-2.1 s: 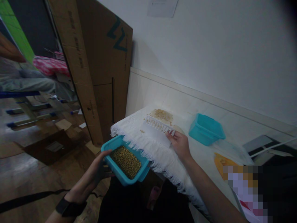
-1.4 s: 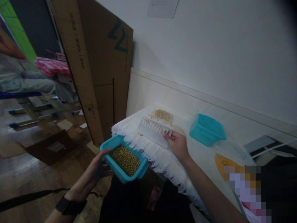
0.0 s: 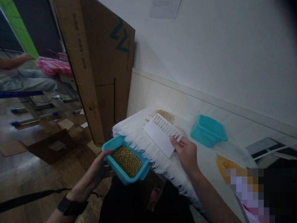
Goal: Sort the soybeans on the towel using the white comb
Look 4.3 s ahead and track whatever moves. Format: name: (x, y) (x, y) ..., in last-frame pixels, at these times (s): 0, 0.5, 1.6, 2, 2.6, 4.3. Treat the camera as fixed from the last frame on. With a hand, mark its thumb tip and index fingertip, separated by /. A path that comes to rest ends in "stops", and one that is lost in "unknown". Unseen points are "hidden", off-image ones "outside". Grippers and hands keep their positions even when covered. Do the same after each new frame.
white plastic comb: (162, 134) (164, 140) (154, 126) (151, 127) (158, 127) (156, 124)
right hand: (169, 136)/(167, 135) (169, 143)/(168, 143) (159, 128)/(158, 128) (157, 129)/(156, 129) (163, 129)/(162, 130) (161, 123)/(161, 124)

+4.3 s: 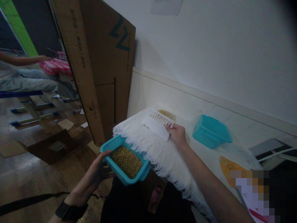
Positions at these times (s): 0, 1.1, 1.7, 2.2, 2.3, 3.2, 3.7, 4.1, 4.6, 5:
white plastic comb: (158, 125) (152, 130) (159, 137) (177, 142) (180, 143) (175, 127) (169, 124) (165, 123) (159, 118) (158, 121)
right hand: (163, 124)/(163, 125) (158, 132)/(158, 133) (164, 141)/(163, 141) (182, 145)/(181, 145) (185, 146)/(185, 146) (180, 128)/(178, 130) (174, 127)/(172, 127) (171, 127)/(169, 128) (165, 119)/(164, 119) (165, 121)/(165, 122)

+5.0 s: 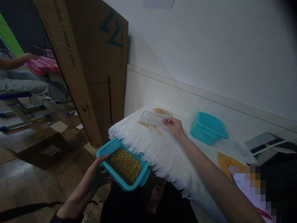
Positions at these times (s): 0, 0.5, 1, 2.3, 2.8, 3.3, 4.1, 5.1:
teal plastic tub of soybeans: (124, 165) (124, 166) (126, 168) (133, 173) stops
white plastic comb: (155, 120) (159, 122) (163, 129) (172, 141) (179, 144) (172, 142) (167, 148) (164, 139)
right hand: (162, 120)/(162, 121) (166, 124)/(167, 126) (171, 132)/(169, 134) (182, 143)/(180, 144) (189, 148)/(187, 149) (182, 147)/(180, 148) (178, 156)/(174, 154) (174, 144)/(172, 148)

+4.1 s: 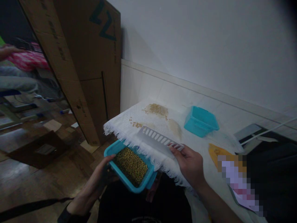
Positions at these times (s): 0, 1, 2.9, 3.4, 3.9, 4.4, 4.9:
teal plastic tub of soybeans: (131, 166) (130, 165) (125, 161) (124, 162) (123, 160) stops
white plastic comb: (160, 141) (158, 132) (158, 129) (155, 130) (155, 132) (148, 134) (153, 128)
left hand: (115, 154)/(119, 158) (114, 154)/(117, 157) (110, 152)/(112, 155) (109, 152)/(112, 155) unknown
right hand: (170, 147)/(167, 146) (166, 137)/(165, 141) (164, 132)/(164, 133) (161, 133)/(161, 133) (161, 135)/(160, 136) (155, 138)/(155, 141) (159, 130)/(159, 130)

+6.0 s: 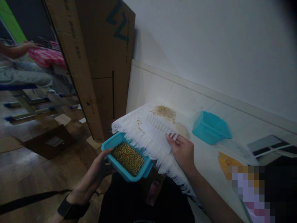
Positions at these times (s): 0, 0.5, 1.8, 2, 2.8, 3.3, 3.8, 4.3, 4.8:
teal plastic tub of soybeans: (127, 159) (125, 157) stops
white plastic comb: (159, 132) (153, 131) (153, 126) (150, 128) (164, 128) (165, 130) (161, 130) (158, 130) (158, 131)
right hand: (166, 135)/(164, 136) (161, 136)/(159, 138) (159, 128)/(157, 127) (158, 130)/(157, 131) (170, 130)/(169, 130) (170, 132)/(169, 132) (167, 132)/(166, 132) (164, 131)/(163, 132) (164, 133)/(163, 133)

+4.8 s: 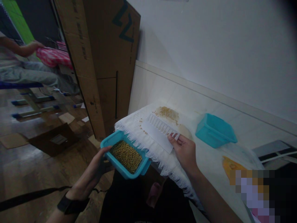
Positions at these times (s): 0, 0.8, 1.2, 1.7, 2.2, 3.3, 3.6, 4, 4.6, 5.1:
teal plastic tub of soybeans: (126, 156) (125, 156) (125, 156) (125, 156) (125, 155) (122, 152) (122, 154) (123, 154) (123, 154) (120, 153)
white plastic comb: (161, 132) (153, 133) (163, 127) (160, 129) (158, 130) (156, 129) (158, 121) (154, 121) (151, 124) (154, 122)
left hand: (112, 146)/(114, 150) (112, 146)/(113, 149) (112, 146)/(113, 150) (112, 146)/(113, 149) (112, 146)/(113, 149) (108, 143)/(111, 144) (109, 145)/(112, 147) (110, 145)/(111, 148) (109, 145)/(110, 148) (106, 143)/(107, 148)
right hand: (167, 135)/(165, 134) (160, 138)/(158, 139) (169, 129)/(168, 130) (165, 132)/(164, 131) (163, 132)/(162, 133) (161, 132)/(159, 132) (162, 123)/(161, 123) (158, 123)/(157, 121) (153, 127)/(155, 125) (156, 125)/(159, 120)

